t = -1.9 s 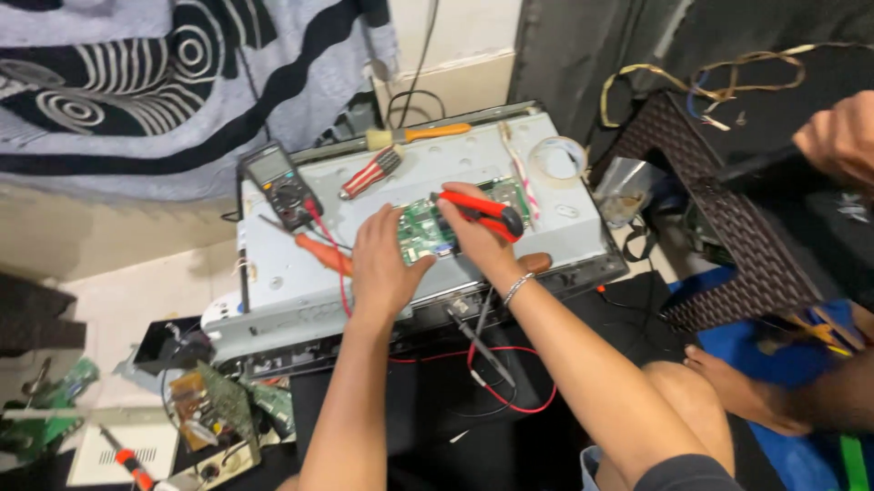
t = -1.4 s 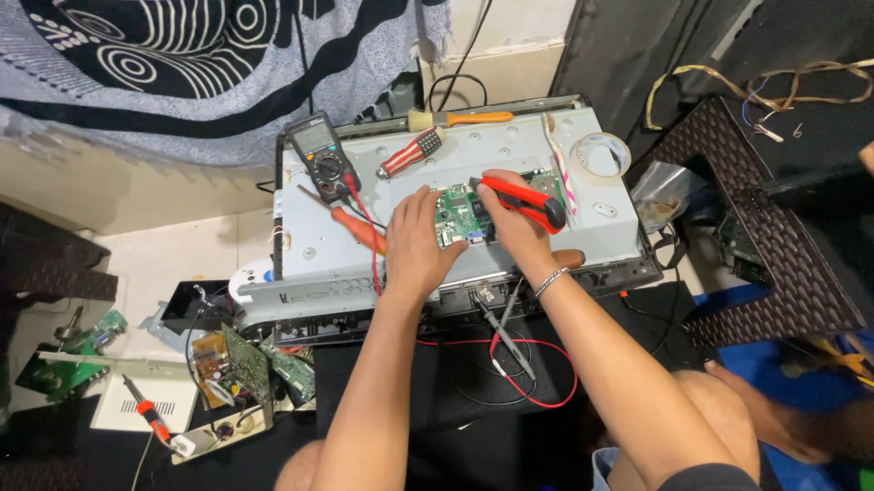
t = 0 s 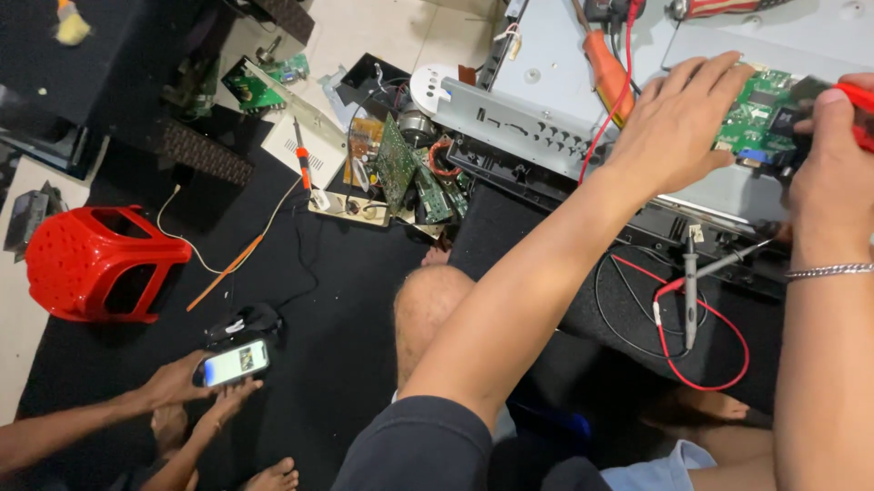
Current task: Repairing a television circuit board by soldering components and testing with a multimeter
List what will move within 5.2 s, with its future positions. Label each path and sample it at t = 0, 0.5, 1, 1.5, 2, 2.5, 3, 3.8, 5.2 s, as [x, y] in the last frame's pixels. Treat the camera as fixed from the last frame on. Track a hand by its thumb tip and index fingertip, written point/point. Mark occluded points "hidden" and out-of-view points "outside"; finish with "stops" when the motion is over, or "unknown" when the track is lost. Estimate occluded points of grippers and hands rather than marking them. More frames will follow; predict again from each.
red utility knife: [859, 106] [854, 92] [860, 104] outside outside outside outside outside outside
right hand: [833, 96]/[846, 77] [840, 89]/[844, 67] [831, 96]/[843, 77] [823, 96]/[838, 80] [827, 79]/[849, 59] [830, 81]/[848, 61] [843, 75]/[864, 52] [815, 66]/[840, 46] [818, 59]/[837, 42]

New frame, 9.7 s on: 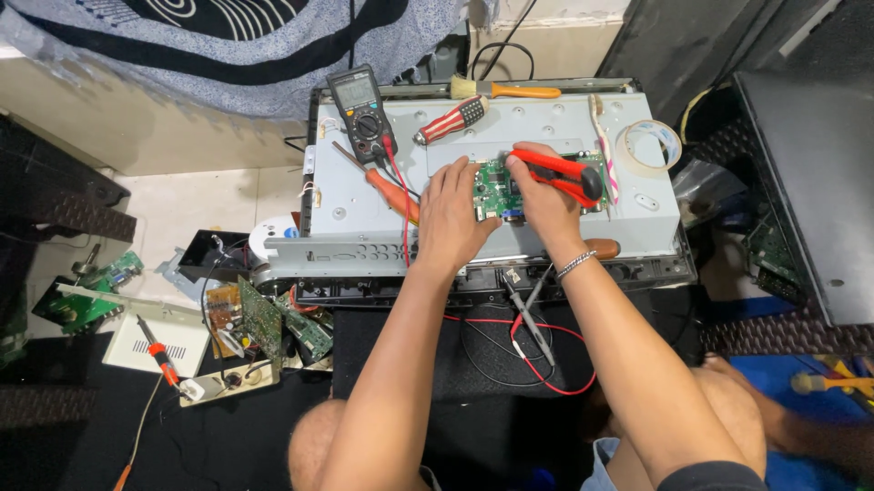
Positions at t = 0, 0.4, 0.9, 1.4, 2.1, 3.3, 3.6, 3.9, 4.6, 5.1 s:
red utility knife: [556, 172] [554, 174] [553, 173] [555, 172] [556, 172] [591, 140] [561, 139] stops
pink and white toothbrush: [604, 147] [604, 147] [604, 147] [604, 147] [604, 147] [604, 147] [630, 144] [618, 146] [522, 227] [512, 219]
right hand: [509, 159]/[514, 145] [507, 161]/[513, 146] [505, 161]/[511, 145] [510, 159]/[516, 144] [506, 160]/[512, 146] [593, 159]/[604, 144] [622, 160]/[610, 153] [609, 175]/[612, 167] [557, 249]/[536, 223] [526, 246]/[519, 213]

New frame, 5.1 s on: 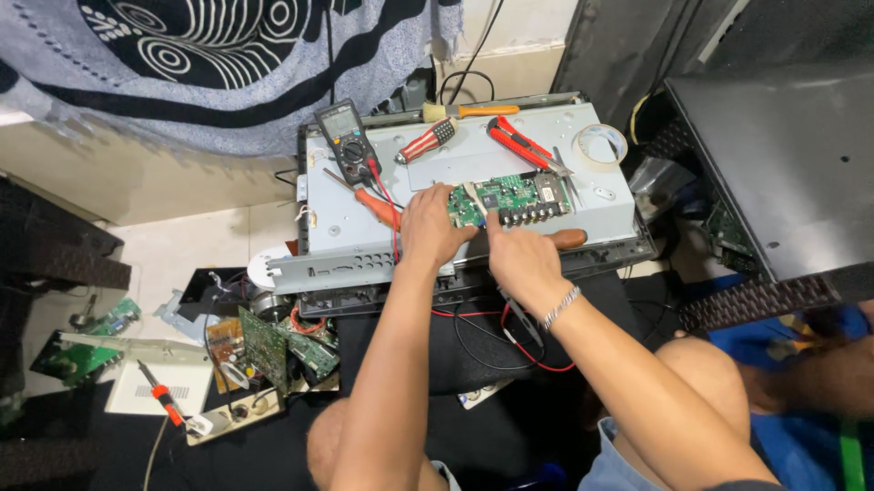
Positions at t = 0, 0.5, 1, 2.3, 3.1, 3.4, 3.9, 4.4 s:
red utility knife: [520, 145] [520, 145] [520, 145] [520, 145] [518, 145] [538, 131] [586, 86] [563, 147]
pink and white toothbrush: [482, 209] [495, 206] [484, 194] [518, 161] [500, 150] stops
right hand: [503, 239]/[494, 212] [508, 241]/[506, 212] [494, 230]/[492, 205] [539, 184]/[527, 168] [542, 177]/[546, 164] [565, 153]/[568, 136] [540, 147]/[542, 132] [500, 155]/[503, 151]

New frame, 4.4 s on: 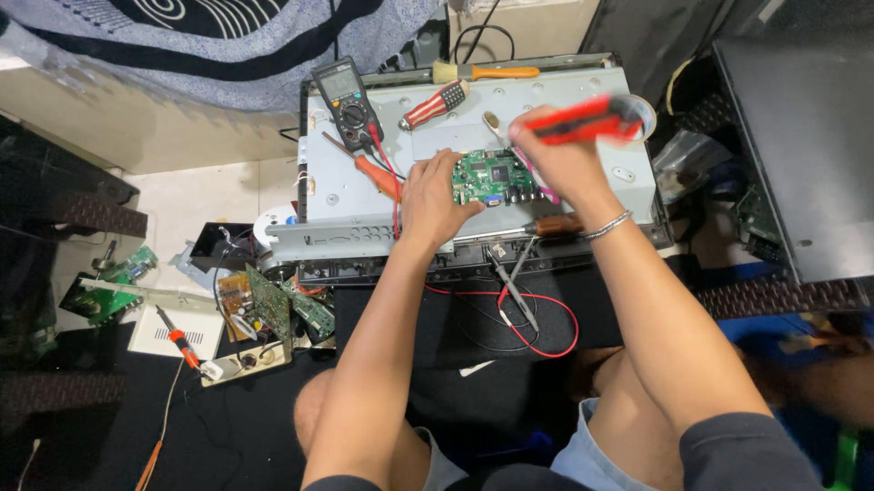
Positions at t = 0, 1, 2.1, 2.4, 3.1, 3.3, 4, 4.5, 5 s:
red utility knife: [580, 121] [543, 147] [543, 143] [547, 143] [550, 144] stops
right hand: [508, 129]/[512, 124] [504, 166]/[506, 164] [497, 164]/[497, 156] stops

